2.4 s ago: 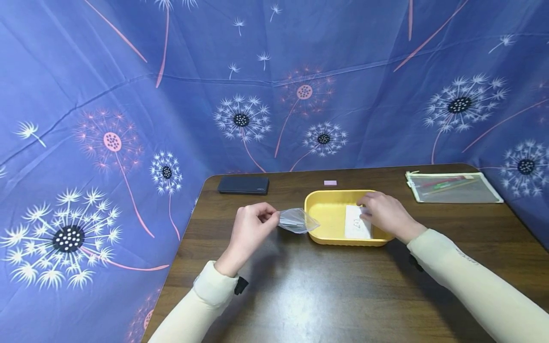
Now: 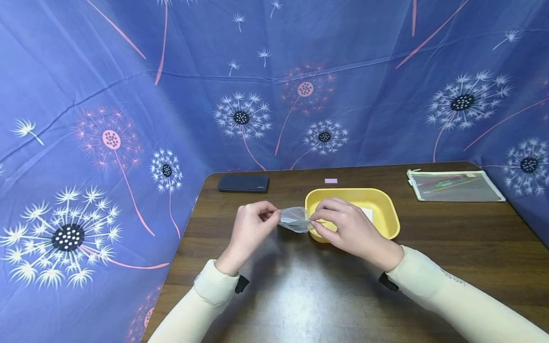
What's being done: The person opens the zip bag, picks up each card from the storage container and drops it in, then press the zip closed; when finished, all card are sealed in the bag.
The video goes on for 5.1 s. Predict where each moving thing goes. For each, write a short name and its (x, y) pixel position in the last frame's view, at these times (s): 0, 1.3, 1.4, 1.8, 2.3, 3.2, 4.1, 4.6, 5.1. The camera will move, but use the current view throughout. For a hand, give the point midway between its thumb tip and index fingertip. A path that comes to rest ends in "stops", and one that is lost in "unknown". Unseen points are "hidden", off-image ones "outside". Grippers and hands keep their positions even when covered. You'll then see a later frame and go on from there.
right hand: (318, 225) (298, 224) (298, 224) (304, 220) (330, 205) (365, 209) (366, 222) (368, 219) (369, 209)

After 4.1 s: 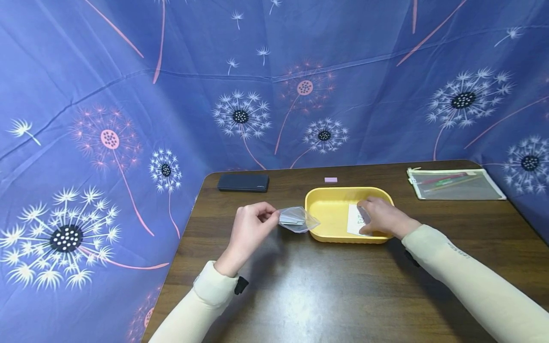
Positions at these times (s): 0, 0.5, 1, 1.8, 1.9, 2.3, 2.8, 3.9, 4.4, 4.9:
white paper card: (357, 219) (358, 219) (360, 218) (361, 210) (356, 207) (345, 197) (326, 195) (301, 221) hidden hidden
right hand: (366, 221) (368, 218) (369, 208) (369, 206) (369, 204) (364, 195) (351, 198) (316, 222) (305, 222) (300, 225)

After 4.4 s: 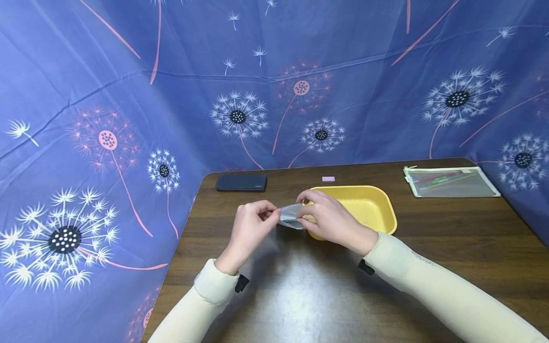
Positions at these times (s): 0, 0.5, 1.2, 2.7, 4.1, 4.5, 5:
clear plastic zip bag: (291, 217) (289, 218) (292, 217) (273, 220) (269, 227) (265, 232) (265, 232)
left hand: (283, 214) (283, 214) (282, 212) (256, 208) (260, 215) stops
right hand: (303, 221) (297, 223) (308, 214) (293, 210) (281, 212) (265, 216) (265, 216)

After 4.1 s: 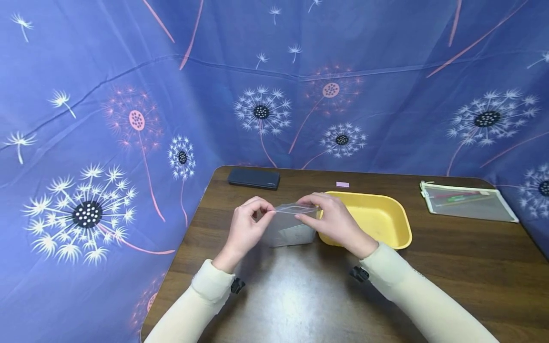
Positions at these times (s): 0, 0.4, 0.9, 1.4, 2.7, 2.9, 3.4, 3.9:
right hand: (301, 212) (285, 214) (284, 214) (294, 214) (323, 218) (323, 222) (315, 209) unknown

